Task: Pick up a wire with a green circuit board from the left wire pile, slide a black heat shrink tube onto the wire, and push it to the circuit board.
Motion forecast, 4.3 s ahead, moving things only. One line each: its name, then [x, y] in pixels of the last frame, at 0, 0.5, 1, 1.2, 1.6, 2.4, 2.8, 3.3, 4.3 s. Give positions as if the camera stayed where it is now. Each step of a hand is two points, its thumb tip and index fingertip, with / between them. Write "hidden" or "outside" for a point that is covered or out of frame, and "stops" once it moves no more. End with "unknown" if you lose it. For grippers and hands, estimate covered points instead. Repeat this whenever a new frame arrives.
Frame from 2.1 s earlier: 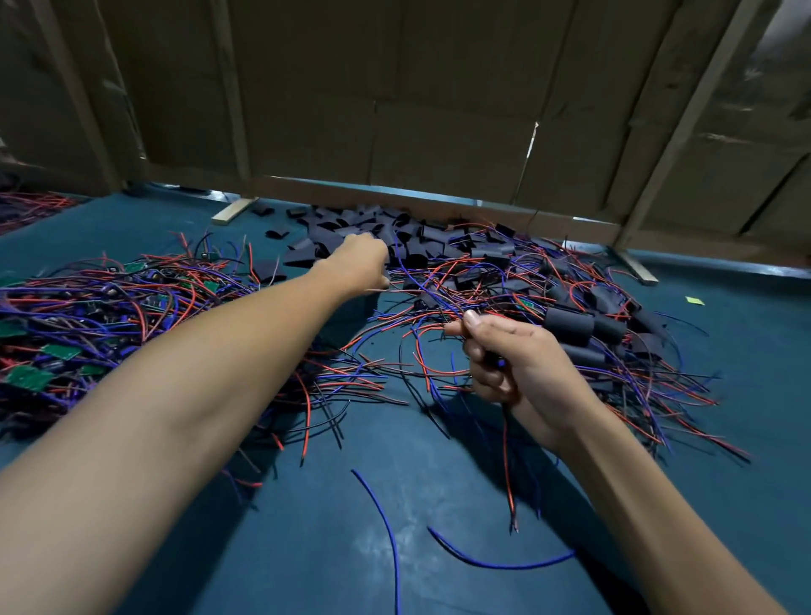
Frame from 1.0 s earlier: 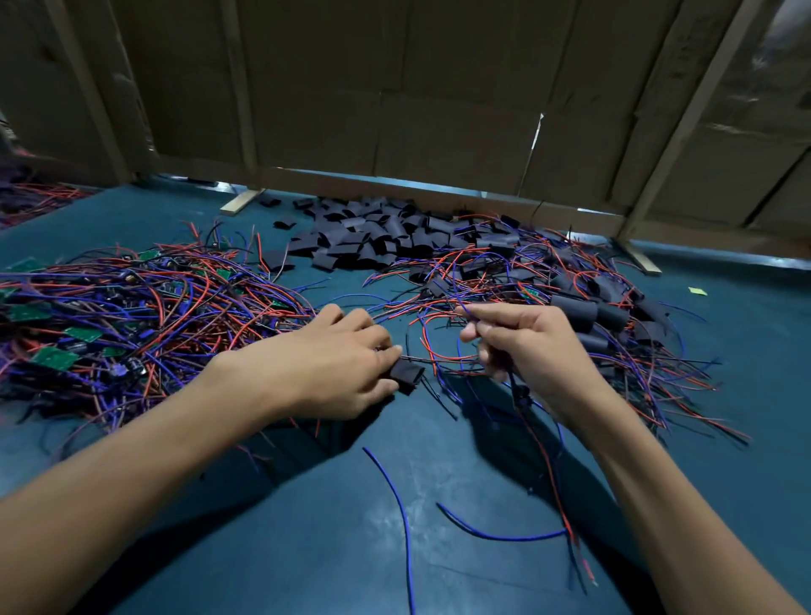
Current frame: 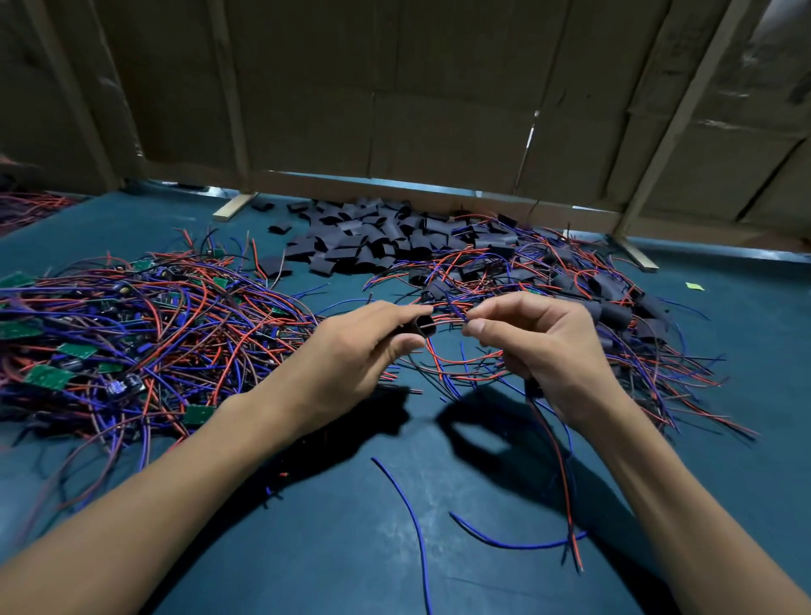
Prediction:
wire with green circuit board: [533, 388] [531, 401] [526, 400] [516, 389] [495, 343] [435, 335] [431, 339] [434, 344] hidden
black heat shrink tube: [419, 325] [422, 331] [425, 342] [415, 335] [381, 306] [414, 342] [408, 342] [420, 348] hidden
left hand: [417, 336]/[427, 304] [417, 346]/[424, 308] [422, 345]/[425, 321] [407, 338]/[412, 327] [377, 317]/[379, 290] [414, 356]/[426, 306] [414, 357]/[430, 289] [424, 366]/[443, 294] [394, 343]/[433, 272]
right hand: [469, 326]/[469, 319] [472, 345]/[468, 338] [452, 346]/[446, 340] [433, 355]/[437, 326] [471, 322]/[483, 330] [452, 344]/[447, 329] [446, 349]/[441, 335] [443, 351]/[438, 336] [410, 359]/[401, 347]

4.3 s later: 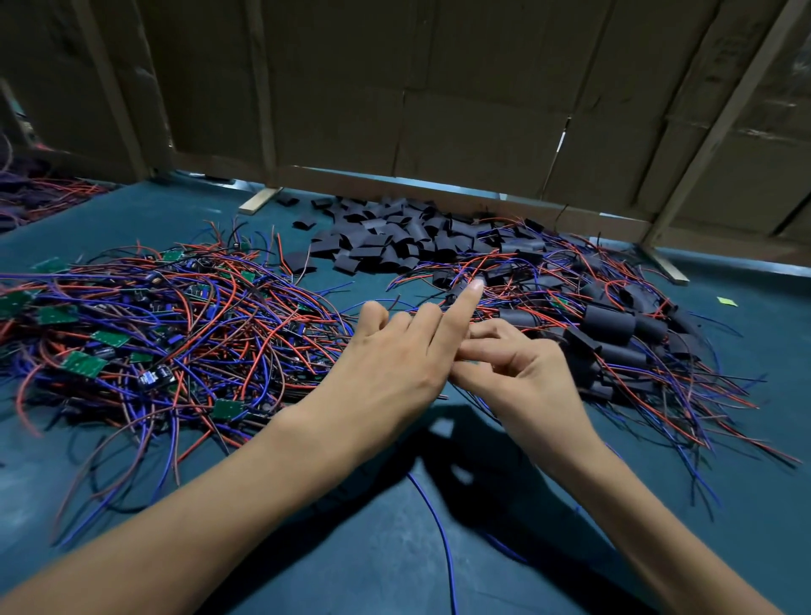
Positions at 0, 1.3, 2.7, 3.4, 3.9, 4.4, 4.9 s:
wire with green circuit board: hidden hidden [301, 300] [381, 192] [369, 201] [361, 255] [320, 236]
black heat shrink tube: hidden hidden [461, 356] [463, 362] [476, 354] [484, 351] [462, 370]
left hand: [424, 347]/[469, 277] [479, 281]/[475, 243] [286, 296]/[298, 294] [384, 204]/[388, 211] [403, 227]/[427, 207] [376, 252]/[400, 245] [330, 221]/[357, 199]
right hand: [440, 364]/[434, 352] [497, 323]/[529, 264] [464, 372]/[453, 330] [446, 380]/[456, 321] [456, 370]/[466, 312] [456, 369]/[468, 345] [440, 395]/[440, 340]

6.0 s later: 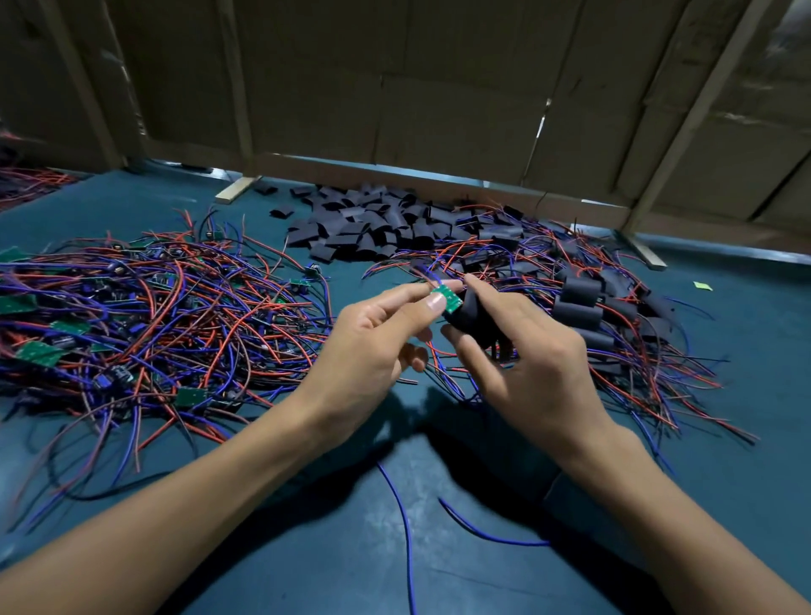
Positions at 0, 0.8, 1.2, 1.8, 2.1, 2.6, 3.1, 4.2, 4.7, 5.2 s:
wire with green circuit board: [447, 299] [480, 300] [588, 286] hidden hidden hidden hidden hidden hidden hidden
black heat shrink tube: [473, 317] [496, 311] [585, 291] hidden hidden hidden hidden hidden hidden hidden
wire with green circuit board: hidden hidden hidden [409, 183] [491, 371] [517, 372] [519, 379] [517, 389] [460, 329] [447, 338]
black heat shrink tube: hidden hidden hidden hidden hidden hidden [353, 246] [417, 338] [397, 320] [428, 342]
left hand: [437, 304]/[459, 289] [445, 335]/[464, 297] [310, 249]/[321, 244] [424, 144]/[420, 153] [500, 351]/[459, 325] [321, 255]/[339, 226] [355, 265]/[353, 234] [421, 341]/[419, 330] [389, 333]/[396, 299] [422, 352]/[435, 309]
right hand: [460, 331]/[477, 277] [486, 314]/[492, 276] [598, 305]/[595, 262] [530, 296]/[519, 266] [492, 307]/[461, 310] [500, 290]/[446, 317] [482, 320]/[460, 327] [460, 337]/[458, 346] [468, 338]/[462, 329] [452, 355]/[454, 335]

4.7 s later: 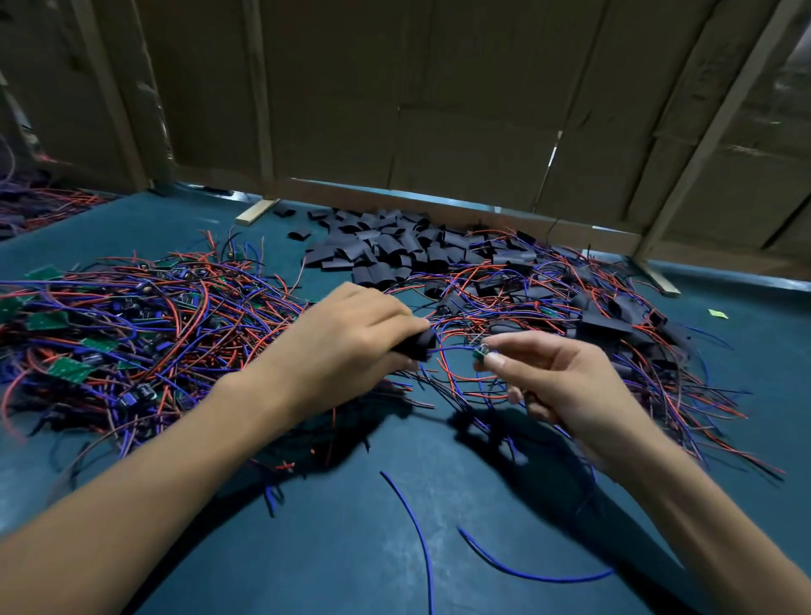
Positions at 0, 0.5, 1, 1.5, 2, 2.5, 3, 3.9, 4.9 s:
wire with green circuit board: [480, 354] [468, 362] [465, 366] [591, 326] hidden hidden hidden hidden hidden
black heat shrink tube: [417, 344] [448, 366] [451, 365] [589, 326] [593, 336] hidden hidden hidden hidden
wire with green circuit board: hidden hidden hidden hidden [310, 299] [551, 340] [549, 366] [552, 371] [510, 349]
black heat shrink tube: [345, 290] [345, 290] [345, 290] [345, 290] [345, 290] hidden hidden [422, 280] [409, 276]
left hand: [409, 356]/[416, 323] [442, 376]/[455, 333] [450, 372]/[461, 330] [309, 343]/[292, 322] [330, 290]/[314, 289] [515, 162]/[505, 166] [357, 278]/[338, 261] [423, 276]/[437, 275] [418, 273]/[410, 257]
right hand: [490, 363]/[482, 354] [473, 381]/[475, 360] [476, 376]/[468, 360] [613, 329]/[603, 309] [572, 327]/[565, 296] [590, 313]/[561, 270] [530, 322]/[499, 327] [520, 325]/[496, 328] [505, 357]/[488, 337]

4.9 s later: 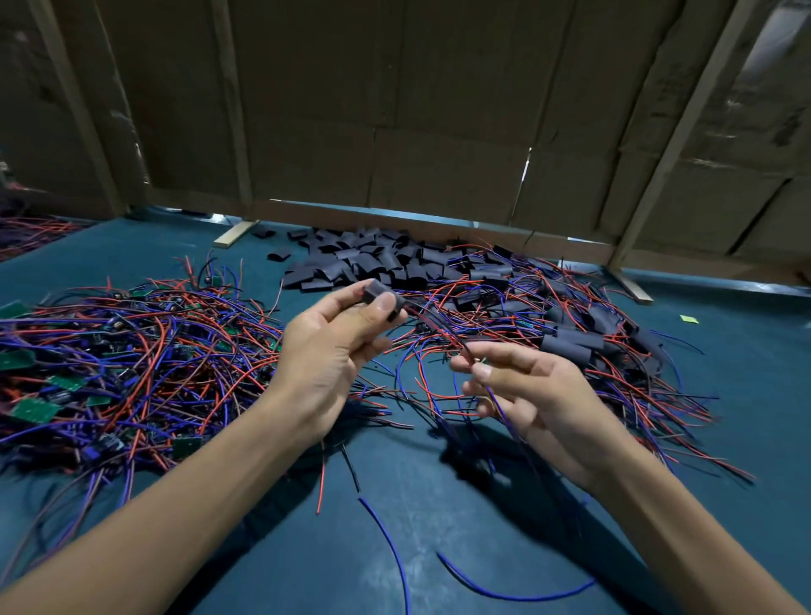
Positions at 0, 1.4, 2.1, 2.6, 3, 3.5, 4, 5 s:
wire with green circuit board: [483, 369] [460, 367] [462, 357] [581, 338] hidden hidden hidden hidden
black heat shrink tube: [383, 299] [444, 362] [451, 352] [586, 343] [563, 338] hidden hidden hidden
black heat shrink tube: hidden hidden hidden hidden hidden [466, 364] [445, 369] [494, 358]
left hand: [389, 299]/[382, 281] [444, 341]/[441, 339] [451, 348]/[451, 340] [445, 310]/[443, 303] [363, 311]/[345, 294] [469, 404]/[465, 334] [381, 364]/[381, 335] [289, 369]/[290, 359]
right hand: [478, 377]/[462, 357] [461, 377]/[480, 372] [474, 369]/[475, 351] [563, 317]/[569, 301] [562, 347]/[561, 328] [480, 372]/[454, 346] [464, 371]/[456, 365] [507, 336]/[486, 338]

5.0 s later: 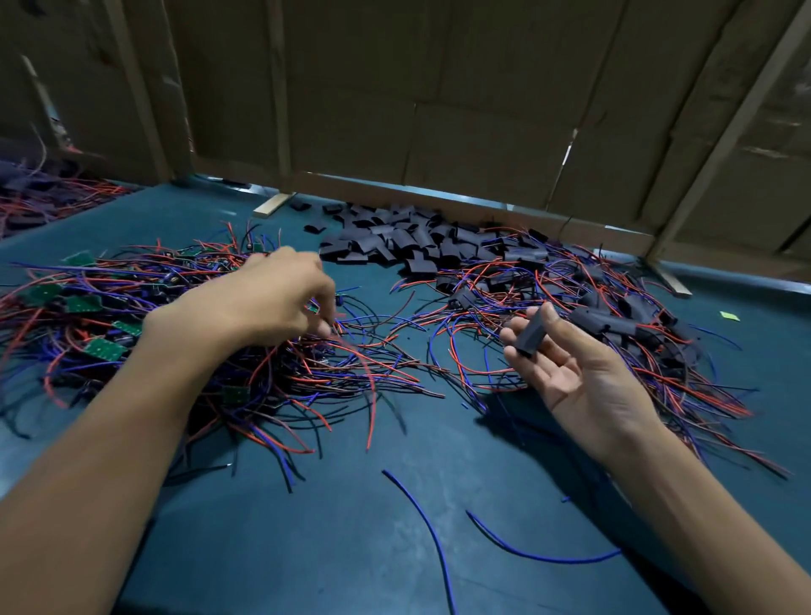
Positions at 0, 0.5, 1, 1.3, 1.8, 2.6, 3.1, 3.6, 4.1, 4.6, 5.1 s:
wire with green circuit board: [312, 306] [382, 222] [409, 251] [379, 208] [373, 201] [321, 182] [360, 202] [357, 204] [339, 214] [378, 226] [468, 306]
black heat shrink tube: [532, 332] [528, 343] [426, 401] [427, 411] [435, 422] [432, 407] [447, 369] [461, 364] [462, 365] [477, 370] [499, 346]
left hand: [329, 331]/[331, 322] [373, 214]/[395, 198] [406, 239]/[443, 233] [371, 203]/[413, 183] [365, 194]/[406, 172] [342, 185]/[352, 151] [382, 212]/[391, 178] [380, 215]/[389, 181] [369, 215]/[361, 192] [404, 234]/[406, 205] [478, 318]/[493, 294]
right hand: [548, 310]/[525, 313] [537, 317]/[520, 312] [418, 433]/[408, 395] [420, 433]/[406, 398] [436, 418]/[400, 393] [434, 409]/[408, 383] [426, 393]/[433, 365] [442, 382]/[450, 360] [440, 384]/[453, 356] [442, 375]/[467, 356] [473, 356]/[505, 317]

